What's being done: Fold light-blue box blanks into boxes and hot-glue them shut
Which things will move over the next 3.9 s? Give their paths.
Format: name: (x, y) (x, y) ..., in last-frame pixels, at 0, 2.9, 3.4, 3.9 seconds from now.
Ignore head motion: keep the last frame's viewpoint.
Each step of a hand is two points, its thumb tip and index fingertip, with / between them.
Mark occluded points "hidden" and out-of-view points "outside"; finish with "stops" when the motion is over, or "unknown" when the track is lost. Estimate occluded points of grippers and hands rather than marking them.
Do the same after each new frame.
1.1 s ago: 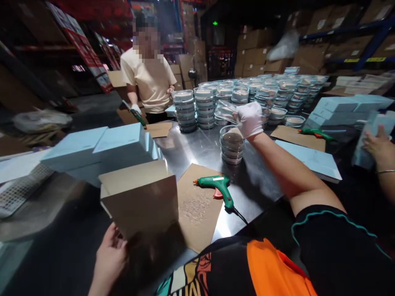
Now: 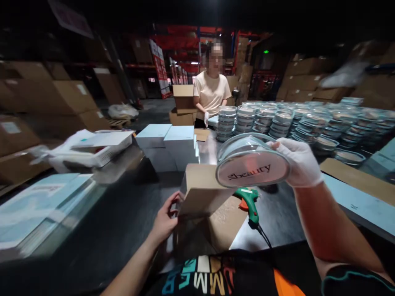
light-blue box: (204, 201) (202, 199) (203, 207) (206, 218)
left hand: (186, 215)/(179, 194) (203, 207)/(195, 195) (190, 200)/(184, 192) (196, 213)/(192, 203)

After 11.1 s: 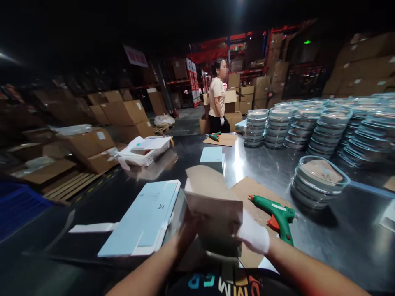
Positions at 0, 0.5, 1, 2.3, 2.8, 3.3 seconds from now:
green hot glue gun: (276, 213) (276, 213) (276, 213) (266, 220) (277, 191) (270, 232)
light-blue box: (215, 212) (220, 208) (218, 204) (223, 201) (225, 215) (233, 217)

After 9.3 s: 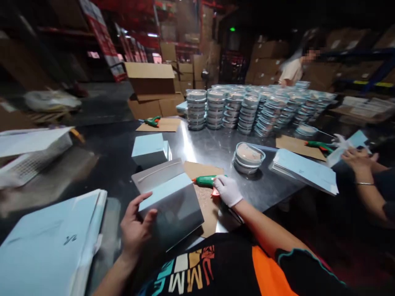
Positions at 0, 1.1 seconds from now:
green hot glue gun: (209, 183) (191, 183)
left hand: (157, 205)/(151, 195) (163, 228)/(169, 209)
right hand: (209, 177)/(212, 182) (186, 207)/(176, 206)

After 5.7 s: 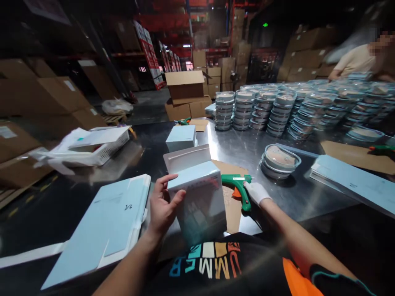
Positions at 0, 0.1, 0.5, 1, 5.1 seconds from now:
light-blue box: (197, 197) (199, 198) (205, 200) (206, 196) (189, 143)
left hand: (185, 187)/(176, 177) (186, 187)/(177, 176) (190, 196)/(185, 182) (190, 200)/(195, 185) unknown

